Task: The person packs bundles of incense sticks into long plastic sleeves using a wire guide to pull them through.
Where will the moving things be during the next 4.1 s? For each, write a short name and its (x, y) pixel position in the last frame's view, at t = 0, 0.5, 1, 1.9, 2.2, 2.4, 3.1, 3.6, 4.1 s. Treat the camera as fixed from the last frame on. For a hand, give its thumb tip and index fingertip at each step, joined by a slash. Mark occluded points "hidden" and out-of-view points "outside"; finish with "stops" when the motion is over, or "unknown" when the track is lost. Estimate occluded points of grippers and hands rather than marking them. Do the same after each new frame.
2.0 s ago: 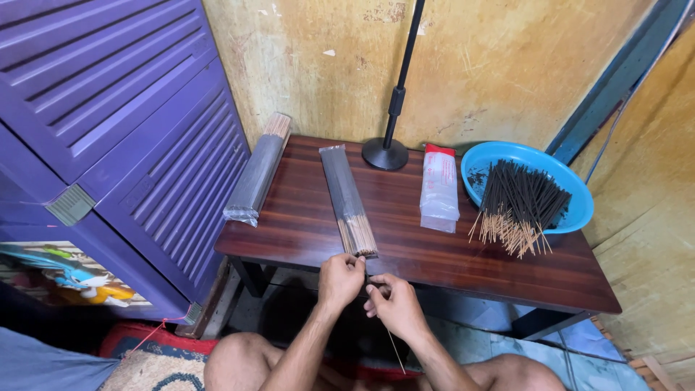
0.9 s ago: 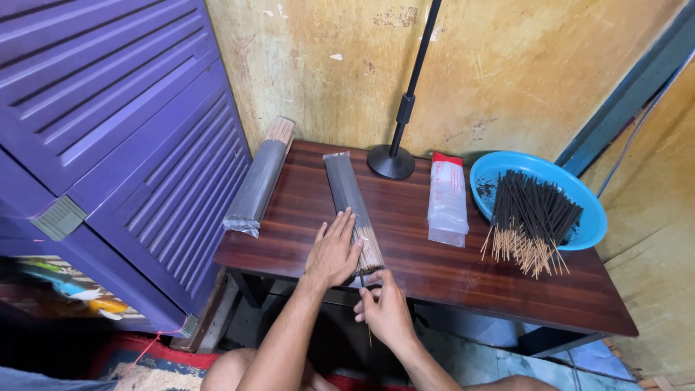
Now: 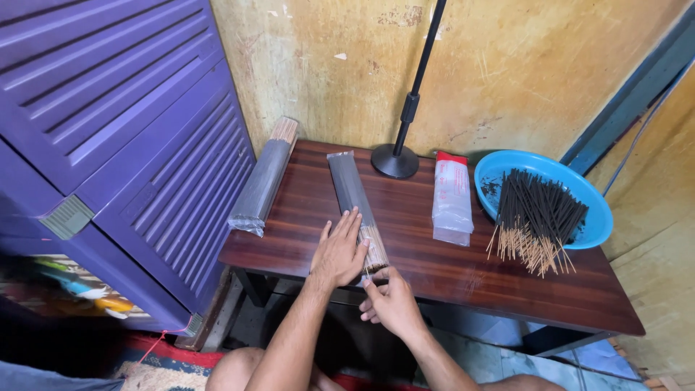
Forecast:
right hand: (367, 283)/(373, 281) (372, 275)/(366, 283) (375, 287)/(388, 269) (369, 276)/(389, 252) (369, 276)/(388, 252) (369, 276)/(388, 252) (366, 275)/(386, 248) (366, 275)/(388, 248) (375, 274)/(393, 248)

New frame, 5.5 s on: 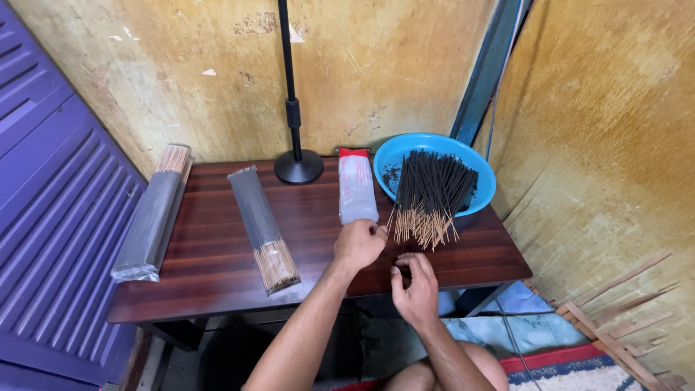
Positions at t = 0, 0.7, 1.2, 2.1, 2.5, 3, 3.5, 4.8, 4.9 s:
single black incense stick: (395, 206) (289, 247) (227, 281) (253, 305) (281, 326) (311, 345) (311, 351) (301, 345) (303, 342)
left hand: (381, 230)/(376, 239) (305, 314)/(304, 318) (244, 279)/(253, 265) (239, 287)/(248, 281) (240, 290)/(250, 280) (260, 298)/(251, 284) (260, 292)/(252, 282) (269, 288)/(270, 307) (268, 292)/(269, 306)
right hand: (396, 272)/(397, 265) (308, 291)/(305, 286) (293, 325)/(285, 329) (280, 329)/(286, 308) (290, 336)/(283, 334) (303, 329)/(300, 321) (302, 335)/(300, 330) (285, 322)/(282, 314) (282, 316)/(279, 311)

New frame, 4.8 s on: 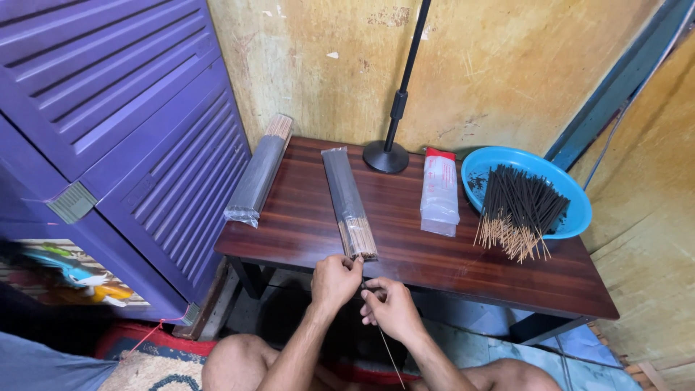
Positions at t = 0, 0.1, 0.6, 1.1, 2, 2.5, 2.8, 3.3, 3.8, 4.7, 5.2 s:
single black incense stick: (377, 319) (379, 318) (364, 299) (362, 278) (358, 264) (359, 266) hidden hidden hidden hidden hidden
left hand: (357, 261)/(353, 277) (355, 264)/(352, 277) (355, 237)/(347, 220) (360, 236)/(355, 215) (359, 237)/(352, 215) (359, 239)/(354, 217) (359, 239)/(355, 216) (355, 236)/(355, 217) (353, 234)/(356, 217) (353, 234)/(356, 216) (359, 239)/(356, 219)
right hand: (367, 294)/(363, 288) (365, 289)/(361, 284) (364, 292)/(359, 290) (358, 273)/(359, 268) (366, 287)/(363, 289) (363, 280)/(365, 283) (359, 271)/(359, 278) (357, 269)/(357, 275) (359, 267)/(361, 263) (360, 263)/(372, 263) (419, 263)/(422, 270)

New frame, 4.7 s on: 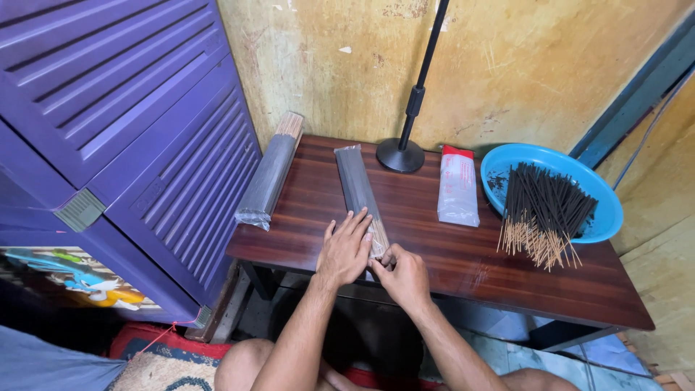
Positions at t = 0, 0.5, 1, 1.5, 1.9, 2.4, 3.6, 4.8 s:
single black incense stick: hidden hidden hidden (503, 213) (439, 238) (362, 242) (386, 290) (403, 335)
left hand: (367, 237)/(370, 219) (374, 242)/(370, 222) (489, 243)/(476, 249) (481, 258)/(477, 268) (426, 290)/(423, 299) (365, 263)/(362, 244) (382, 276)/(383, 267) (361, 266)/(355, 262)
right hand: (374, 267)/(387, 267) (437, 269)/(440, 275) (511, 277)/(507, 285) (508, 279)/(505, 285) (428, 276)/(428, 267) (392, 307)/(382, 302) (397, 307)/(396, 296) (397, 318)/(394, 313)

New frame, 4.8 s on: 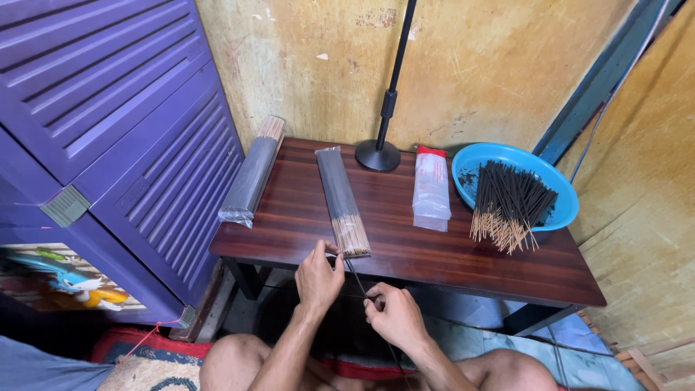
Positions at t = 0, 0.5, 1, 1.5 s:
single black incense stick: (377, 318) (367, 317) (371, 303) (364, 292)
right hand: (371, 303)/(369, 299) (353, 278)/(347, 273) (363, 290)/(361, 282) (354, 274)/(356, 262)

